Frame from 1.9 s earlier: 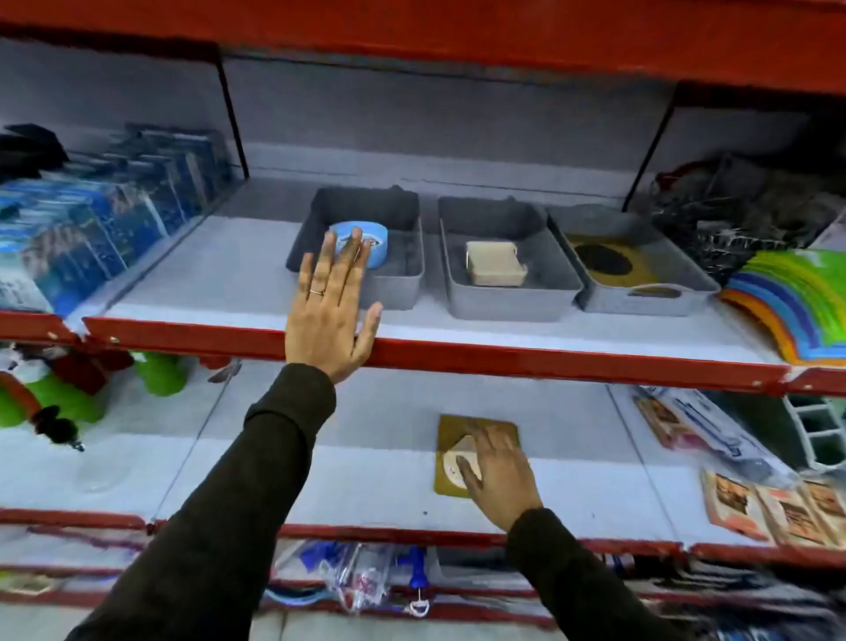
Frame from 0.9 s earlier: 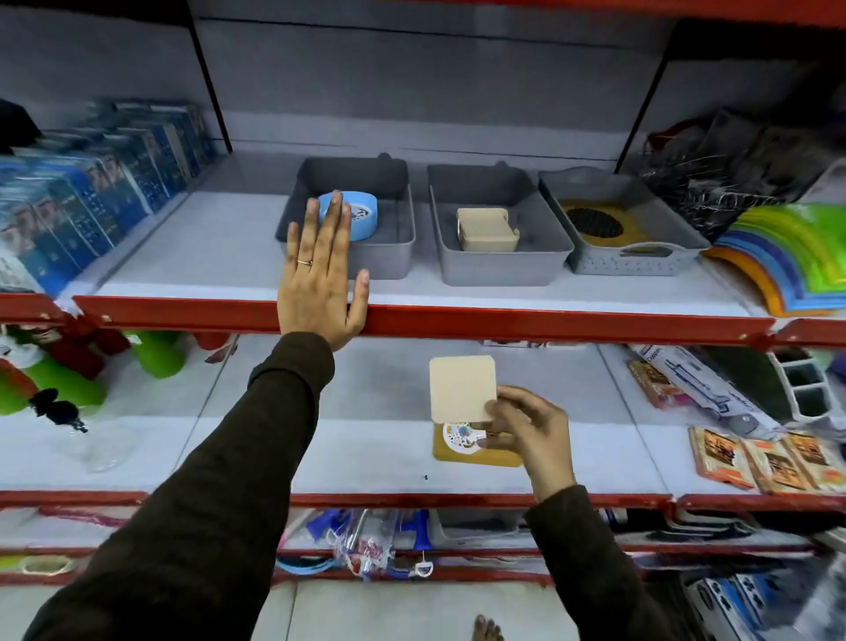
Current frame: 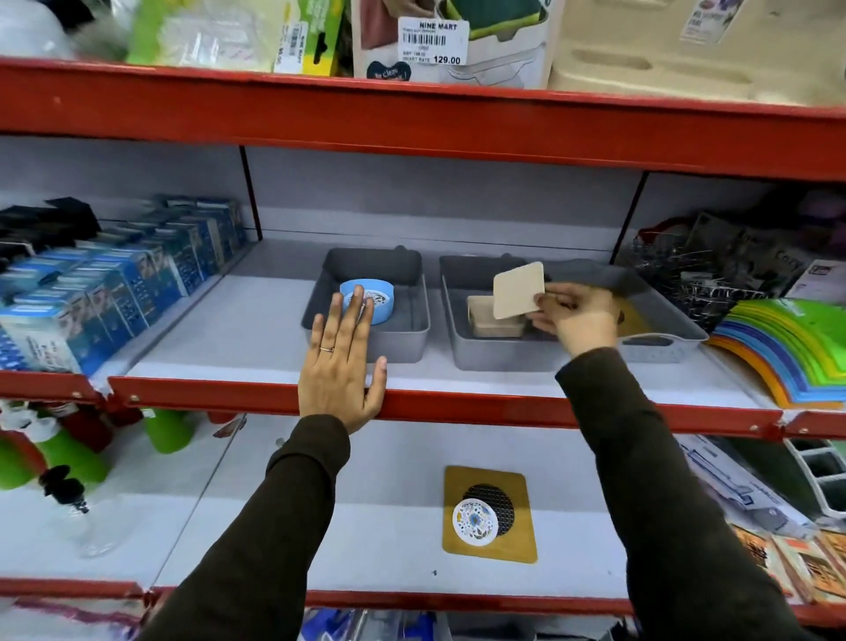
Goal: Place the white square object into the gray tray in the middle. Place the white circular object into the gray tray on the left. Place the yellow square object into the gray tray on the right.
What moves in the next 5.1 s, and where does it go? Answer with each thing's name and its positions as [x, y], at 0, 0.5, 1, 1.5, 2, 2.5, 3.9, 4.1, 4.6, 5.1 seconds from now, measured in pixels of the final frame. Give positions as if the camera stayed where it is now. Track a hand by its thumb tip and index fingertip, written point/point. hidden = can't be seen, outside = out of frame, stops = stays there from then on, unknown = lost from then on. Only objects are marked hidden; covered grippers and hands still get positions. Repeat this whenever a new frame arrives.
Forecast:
cream-white square coaster: [518, 289] [496, 312] stops
white round patterned coaster: [475, 522] [475, 522] [474, 520] [482, 524] [500, 426] [445, 316] [370, 299] stops
yellow square with black mesh circle: [489, 513] [489, 513] [489, 513] [489, 513] [489, 513] [489, 513] [493, 511] [490, 511] [516, 527] [536, 442]
left hand: [378, 352]/[355, 297] [377, 355]/[357, 301] [379, 356]/[364, 302] [379, 354]/[363, 300] [377, 354]/[358, 297] [380, 352]/[354, 297] [460, 528]/[446, 497] [450, 532]/[441, 521] [464, 550]/[462, 534] [460, 473]/[456, 451]
right hand: [538, 304]/[542, 295] [524, 302]/[526, 296] [469, 514]/[478, 505] [493, 531]/[499, 515] [531, 453]/[540, 427] [471, 337]/[478, 317] [540, 553]/[543, 545] [534, 543]/[536, 533] [565, 576]/[564, 556] [604, 498]/[605, 468]

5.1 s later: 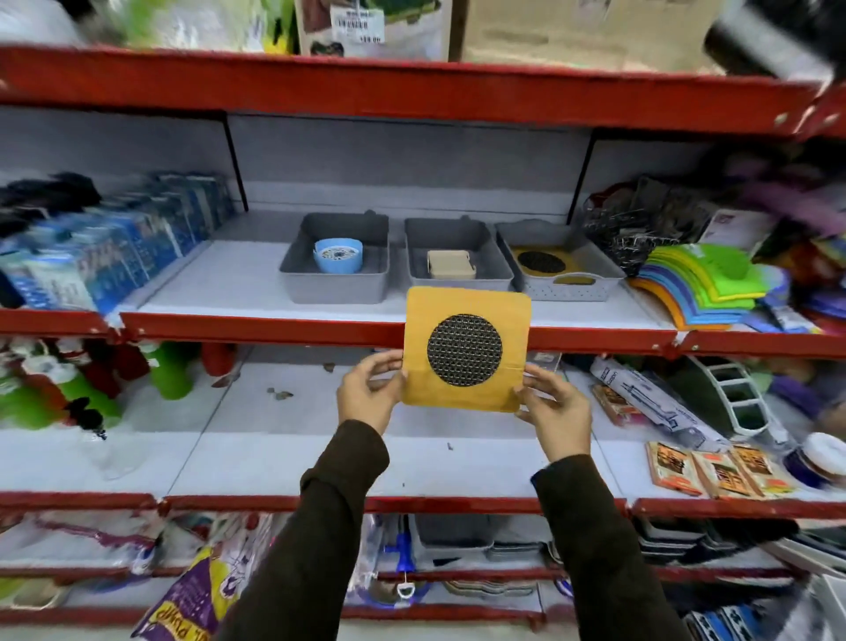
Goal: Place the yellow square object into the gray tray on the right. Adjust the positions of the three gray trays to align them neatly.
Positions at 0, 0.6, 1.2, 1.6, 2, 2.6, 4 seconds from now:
yellow square with black mesh circle: [464, 349] [529, 252] [562, 245] [564, 251] [533, 244] stops
left hand: [405, 375]/[402, 359] [461, 272]/[435, 235] [525, 235]/[510, 234] [518, 239]/[524, 233] [469, 215]/[458, 198] [331, 261]/[331, 250] [414, 222]/[418, 220]
right hand: [519, 393]/[521, 370] [583, 302]/[585, 282] [598, 249]/[598, 254] [594, 249]/[588, 252] [517, 222]/[521, 212] [365, 245]/[349, 239] [463, 221]/[446, 206]

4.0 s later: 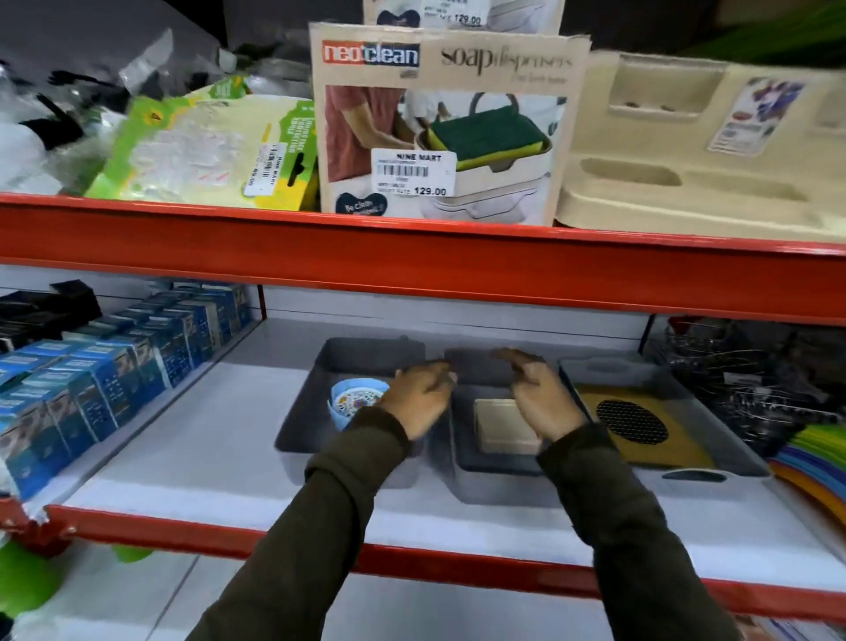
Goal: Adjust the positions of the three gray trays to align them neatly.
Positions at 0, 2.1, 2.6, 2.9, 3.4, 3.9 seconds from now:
yellow square with black mesh circle: [633, 423] [622, 416] [651, 463] stops
dark gray plastic tray: [354, 410] [354, 410] [354, 410] [354, 410] [354, 410] [353, 437]
gray plastic tray: [505, 428] [505, 428] [510, 431] [524, 464] [526, 481] [526, 489]
gray perforated tray with handles: [654, 426] [654, 426] [672, 438] [692, 484] [736, 535] [723, 538]
left hand: [443, 378]/[449, 368] [631, 457]/[600, 417] [580, 470]/[561, 467] [590, 552]/[584, 514] [496, 522]/[472, 451] [386, 557]/[399, 491]
right hand: [511, 382]/[487, 356] [653, 456]/[626, 432] [646, 481]/[614, 468] [666, 543]/[628, 513] [643, 566]/[605, 504] [514, 575]/[488, 534]

